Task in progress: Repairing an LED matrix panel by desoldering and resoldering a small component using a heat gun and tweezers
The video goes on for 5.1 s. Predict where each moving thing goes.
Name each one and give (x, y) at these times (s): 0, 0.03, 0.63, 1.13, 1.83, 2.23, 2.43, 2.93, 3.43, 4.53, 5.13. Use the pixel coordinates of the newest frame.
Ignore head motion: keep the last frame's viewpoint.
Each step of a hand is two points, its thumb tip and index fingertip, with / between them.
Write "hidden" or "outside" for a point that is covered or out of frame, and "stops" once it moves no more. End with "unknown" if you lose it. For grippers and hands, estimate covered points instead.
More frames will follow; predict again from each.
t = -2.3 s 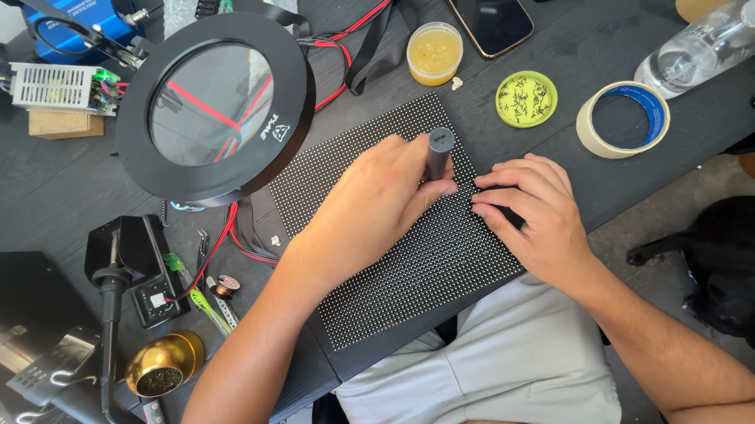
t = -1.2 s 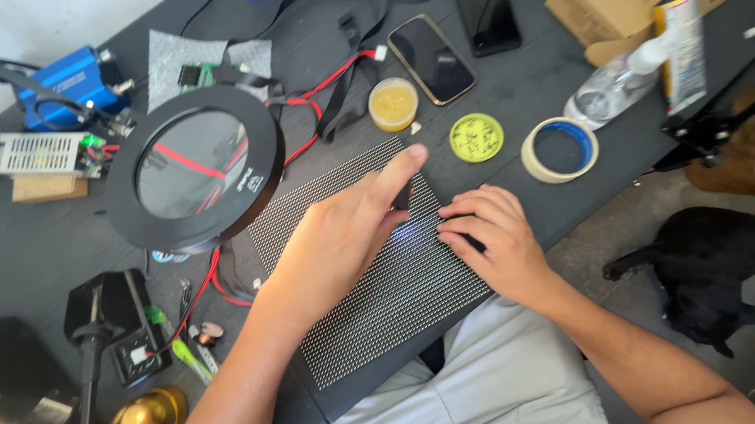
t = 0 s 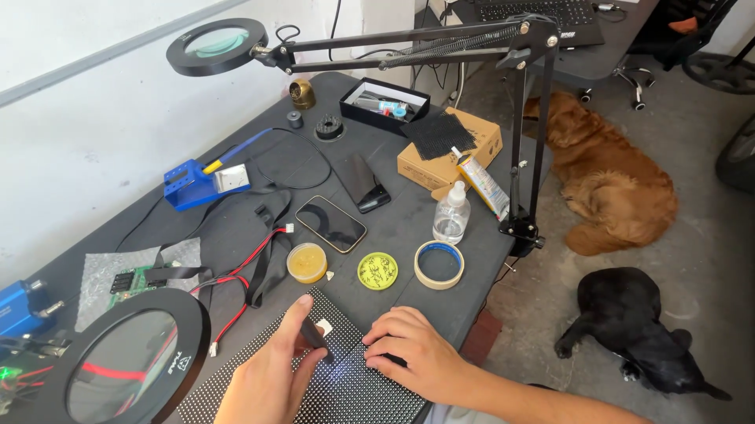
black cylindrical UV flashlight: (315, 338) (315, 338) (316, 338) (315, 339) (314, 337) (314, 337) (311, 337) (267, 335) (252, 341) (250, 349) (268, 342)
left hand: (322, 358)/(305, 300) (322, 358)/(305, 299) (321, 357)/(305, 300) (322, 357)/(303, 299) (322, 357)/(300, 298) (323, 355)/(298, 297) (320, 354)/(295, 297) (285, 355)/(247, 287) (272, 363)/(228, 294) (272, 367)/(229, 296) (289, 363)/(244, 296)
right hand: (367, 361)/(366, 357) (367, 361)/(366, 358) (368, 361)/(367, 358) (369, 361)/(368, 358) (370, 361)/(369, 359) (370, 361)/(369, 359) (368, 364)/(367, 359) (352, 368)/(350, 365) (321, 369)/(319, 363) (320, 371)/(329, 363) (324, 375)/(333, 369)

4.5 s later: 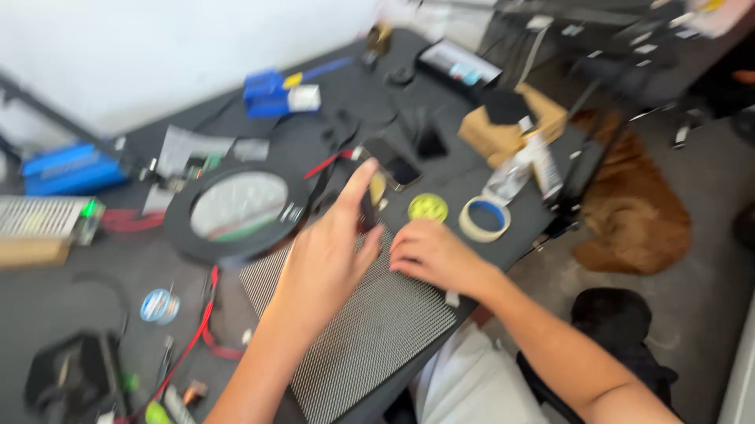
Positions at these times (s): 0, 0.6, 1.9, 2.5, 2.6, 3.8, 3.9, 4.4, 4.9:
black cylindrical UV flashlight: (367, 214) (378, 216) (383, 221) (383, 221) (383, 220) (383, 222) stops
left hand: (376, 237)/(366, 164) (386, 240)/(373, 170) (388, 242)/(376, 175) (388, 241)/(376, 176) (388, 241)/(376, 175) (391, 246)/(380, 176) stops
right hand: (387, 268)/(393, 266) (387, 274)/(395, 271) (388, 268)/(400, 270) (387, 266)/(405, 270) (390, 265)/(400, 267) (406, 274)/(406, 260) (408, 273)/(410, 264) (412, 267)/(416, 264) (412, 261)/(420, 260)

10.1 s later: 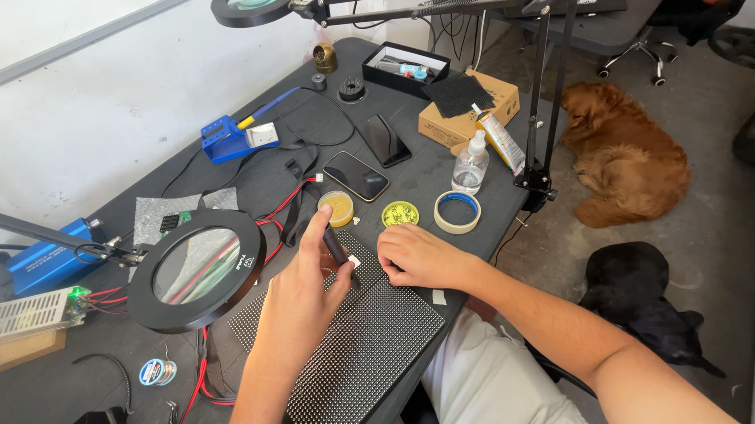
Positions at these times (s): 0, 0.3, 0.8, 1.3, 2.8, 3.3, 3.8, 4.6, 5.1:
black cylindrical UV flashlight: (337, 252) (336, 251) (337, 251) (337, 252) (344, 253) (345, 246) (374, 217) stops
left hand: (351, 270)/(326, 211) (350, 270)/(325, 210) (349, 272)/(326, 211) (350, 271)/(327, 212) (355, 271)/(332, 214) (360, 266)/(335, 213) (384, 238)/(369, 183) stops

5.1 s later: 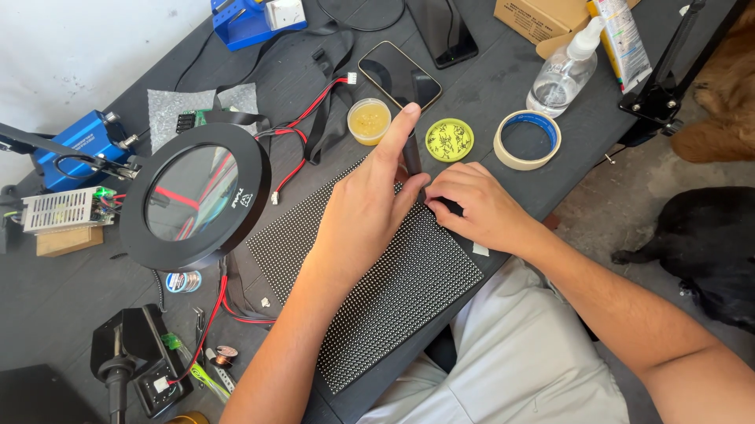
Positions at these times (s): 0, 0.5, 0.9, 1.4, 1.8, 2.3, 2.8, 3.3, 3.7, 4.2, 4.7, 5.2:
black cylindrical UV flashlight: (412, 157) (411, 157) (421, 161) (425, 162) (425, 162) (425, 163) (424, 164) (417, 166) (422, 168) (420, 171) (378, 165) (338, 219)
left hand: (422, 183)/(410, 110) (422, 182)/(410, 109) (430, 184)/(425, 106) (431, 191)/(425, 116) (431, 190)/(425, 117) (431, 190)/(425, 117) (431, 189)/(424, 118) (428, 191)/(404, 119) (434, 195)/(417, 122) (434, 199)/(414, 123) (396, 194)/(358, 103) (357, 238)/(308, 166)
right hand: (431, 203)/(429, 201) (428, 203)/(428, 202) (425, 205)/(429, 200) (427, 207)/(437, 205) (428, 206)/(440, 207) (429, 206)/(437, 207) (426, 207)/(436, 207) (441, 183)/(449, 184) (461, 154)/(467, 154) (463, 155)/(461, 152) (429, 223)/(423, 205) (422, 235)/(421, 225)

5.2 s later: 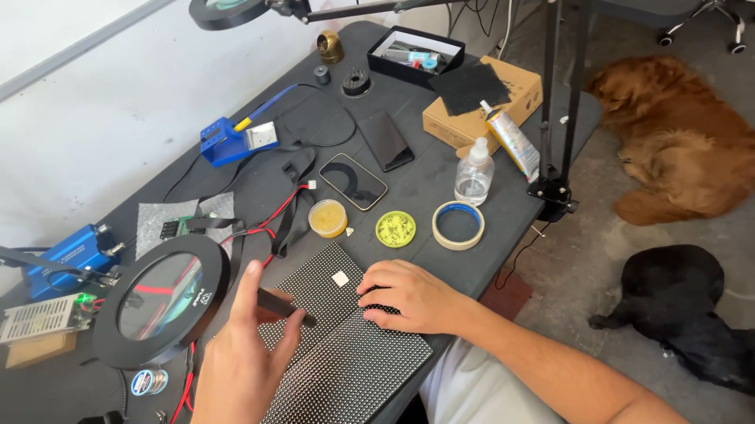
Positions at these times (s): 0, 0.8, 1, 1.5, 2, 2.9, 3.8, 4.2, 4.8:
black cylindrical UV flashlight: (281, 307) (265, 307) (269, 312) (266, 312) (267, 312) (260, 316) (282, 311) (282, 310) (278, 316)
left hand: (301, 323)/(253, 266) (276, 327)/(257, 269) (280, 328)/(263, 270) (273, 329)/(259, 270) (275, 330)/(259, 269) (275, 334)/(257, 277) (296, 325)/(273, 277) stops
right hand: (363, 315)/(363, 306) (350, 310)/(345, 309) (351, 308)/(344, 309) (350, 308)/(345, 308) (349, 308)/(344, 309) (349, 310)/(344, 309) (359, 311)/(356, 307) stops

